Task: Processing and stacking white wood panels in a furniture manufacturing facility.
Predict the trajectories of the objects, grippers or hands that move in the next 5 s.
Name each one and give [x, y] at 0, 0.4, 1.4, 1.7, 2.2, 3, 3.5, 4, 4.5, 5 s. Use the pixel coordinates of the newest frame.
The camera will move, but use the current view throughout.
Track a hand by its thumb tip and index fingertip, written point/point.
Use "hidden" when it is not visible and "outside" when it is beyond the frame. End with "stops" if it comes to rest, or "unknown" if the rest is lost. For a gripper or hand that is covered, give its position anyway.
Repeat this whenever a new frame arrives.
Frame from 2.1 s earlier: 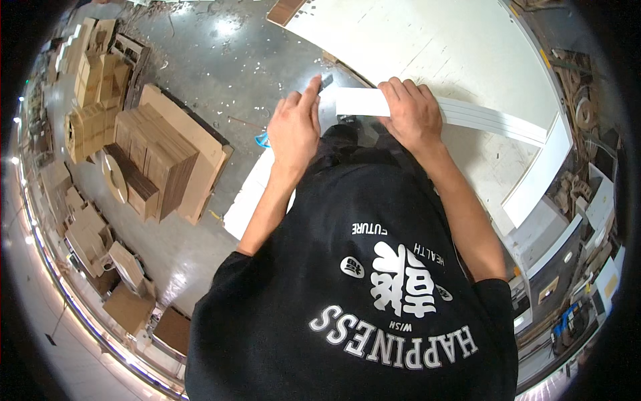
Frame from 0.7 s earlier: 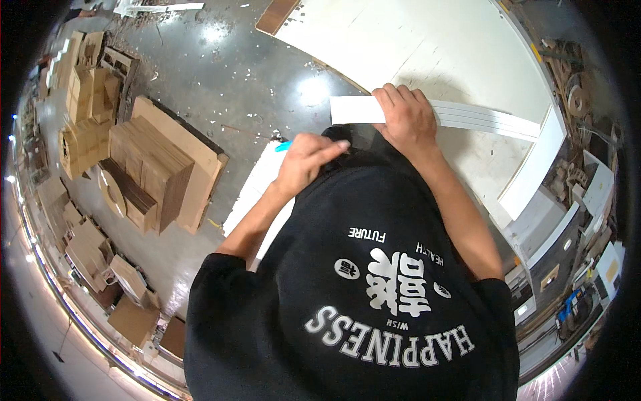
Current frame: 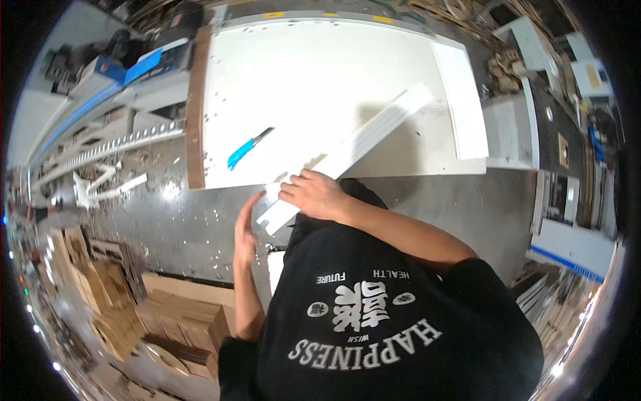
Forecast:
stack of white panels: [346, 155] [349, 150] [339, 145] [345, 160] [344, 134] [348, 122] [353, 122] [345, 126] [337, 126] [329, 131]
left hand: [258, 229]/[256, 196] [284, 224]/[266, 208] [250, 200]/[235, 191] [252, 196]/[254, 196] [247, 168]/[256, 172] [244, 193]/[237, 165] [254, 183]/[235, 168] [278, 179]/[243, 163] [276, 178]/[260, 159] [259, 165]/[250, 143]
right hand: [294, 200]/[286, 194] [340, 170]/[332, 150] [396, 98]/[387, 95] [405, 106]/[400, 114] [414, 86]/[412, 91] [439, 89]/[429, 77] [426, 95]/[424, 79] [431, 91]/[428, 76] [295, 172]/[275, 120] [296, 164]/[289, 140]

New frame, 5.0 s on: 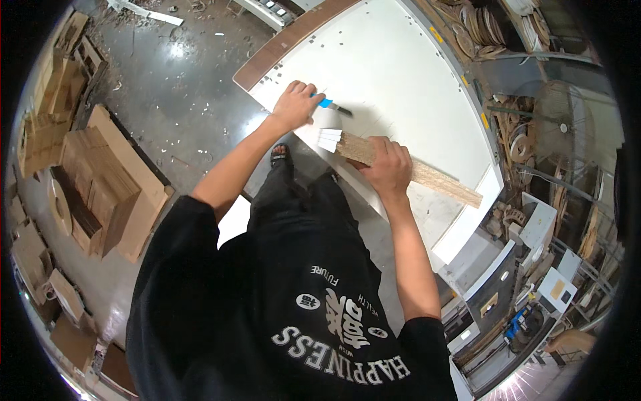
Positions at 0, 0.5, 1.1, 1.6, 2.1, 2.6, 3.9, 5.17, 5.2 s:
blue utility knife: [325, 103] [305, 108] [334, 106] [295, 136] [311, 156] [290, 109] [331, 89] stops
stack of white panels: [406, 168] [402, 170] [389, 164] [379, 158] [386, 162] [391, 167] [403, 168] [358, 138] [356, 141]
left hand: [310, 121]/[322, 97] [292, 120]/[299, 106] [339, 121]/[326, 108] [296, 156]/[291, 139] [307, 176]/[308, 149] [294, 126]/[288, 106] [334, 147]/[343, 114] [312, 117]/[304, 106] [314, 117]/[305, 107]
right hand: [355, 161]/[372, 141] [350, 162]/[370, 144] [347, 160]/[363, 142] [347, 158]/[362, 143] [348, 161]/[364, 146] [349, 162]/[365, 146] [365, 164]/[372, 143] [446, 169]/[449, 164] [445, 171]/[447, 166]

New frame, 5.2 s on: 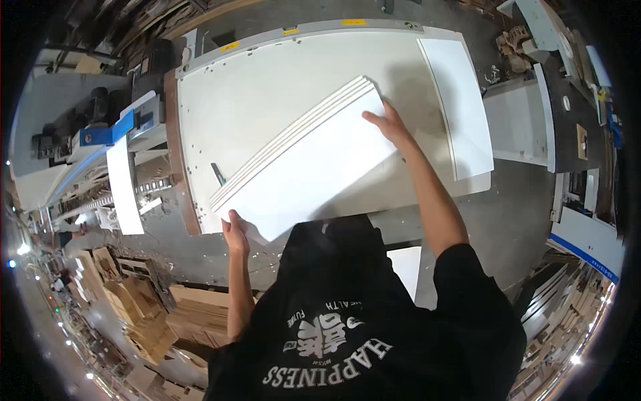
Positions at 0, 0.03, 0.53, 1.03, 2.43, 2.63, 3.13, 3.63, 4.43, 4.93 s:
stack of white panels: [306, 160] [307, 165] [321, 177] [320, 178] [315, 182] [317, 183] [317, 183] [321, 180] [334, 196] [323, 161]
white grooved panel: hidden hidden hidden hidden [324, 187] [326, 172] [335, 104] [334, 80] stops
left hand: [232, 213]/[230, 206] [233, 212]/[231, 205] [276, 226]/[255, 224] [266, 230]/[251, 230] [246, 217]/[251, 224] [246, 200]/[253, 208] [256, 119]/[250, 127] [232, 194]/[222, 204] [229, 229]/[229, 220] [328, 191]/[314, 170]
right hand: [366, 115]/[374, 101] [367, 118]/[374, 104] [381, 164]/[397, 135] [383, 170]/[400, 141] [385, 145]/[401, 129] [389, 132]/[405, 121] [396, 85]/[405, 80] [401, 126]/[409, 123] [418, 164]/[417, 162] [418, 140]/[408, 155]

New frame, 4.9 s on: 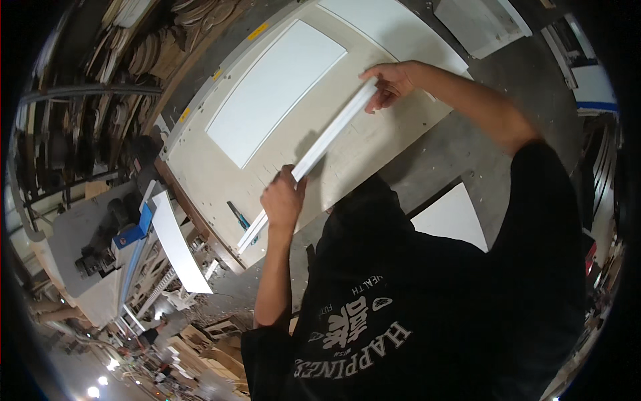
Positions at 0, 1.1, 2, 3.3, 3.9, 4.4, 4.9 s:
stack of white panels: [316, 155] [282, 125] [288, 99] [339, 175] [320, 165] [350, 233] [448, 293]
left hand: [311, 180]/[290, 169] [276, 143]/[283, 139] [251, 143]/[237, 163] [317, 233]/[292, 240] [309, 225]/[284, 230] [372, 271]/[371, 270] [491, 272]/[488, 267]
right hand: [365, 86]/[371, 105] [268, 83]/[276, 77] [329, 52]/[341, 39] [369, 77]/[357, 55] [367, 58]/[359, 46] [316, 130]/[302, 132] [369, 296]/[364, 296]

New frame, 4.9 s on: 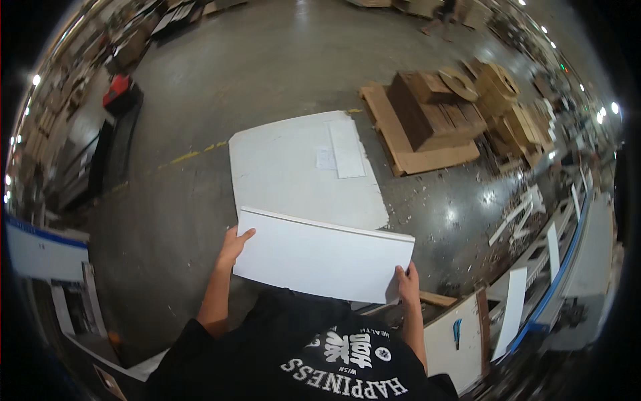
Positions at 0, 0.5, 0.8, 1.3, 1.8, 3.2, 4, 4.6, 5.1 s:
stack of white panels: [322, 256] [250, 216] [254, 167] [280, 141] [288, 142] stops
left hand: [254, 230]/[253, 229] [194, 227]/[196, 228] [199, 191]/[199, 196] [245, 154]/[240, 157] [260, 154]/[251, 157] [230, 261]/[230, 264] [294, 238]/[293, 236] [286, 236]/[283, 243] [322, 209]/[318, 211]
right hand: [400, 267]/[402, 260] [329, 198]/[333, 192] [319, 156]/[324, 153] [318, 137]/[323, 135] [320, 141]/[326, 140] [336, 290]/[335, 293] [356, 319]/[358, 319] [403, 274]/[402, 274] [392, 195]/[394, 196]

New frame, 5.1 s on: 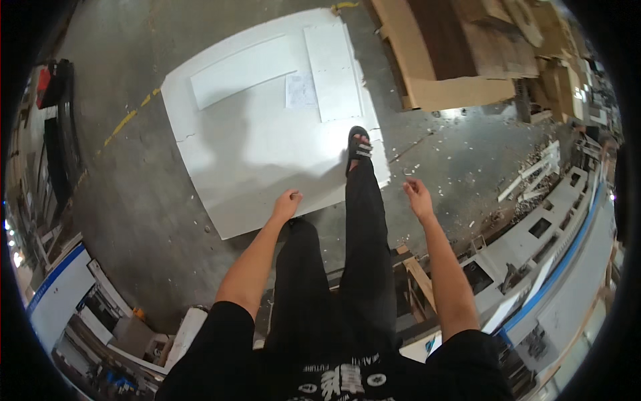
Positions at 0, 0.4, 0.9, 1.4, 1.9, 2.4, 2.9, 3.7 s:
printed paper sheet: [301, 91] [301, 91] [306, 91] [308, 103] [302, 105] [354, 111] [470, 84] [454, 45]
white panel with drilled holes: [334, 70] [334, 70] [341, 87] [336, 84] [336, 75] [416, 101] [513, 121] [485, 67]
left hand: [301, 195]/[296, 191] [300, 115]/[288, 113] [303, 102]/[298, 105] [312, 122]/[310, 125] [304, 122]/[301, 123] [339, 129]/[336, 125] [444, 76]/[438, 72] [441, 50]/[436, 50]
right hand: [404, 185]/[407, 181] [363, 115]/[384, 110] [365, 111]/[383, 101] [344, 113]/[363, 110] [358, 95]/[363, 109] [426, 148]/[416, 163] [494, 170]/[480, 167] [484, 95]/[474, 103]

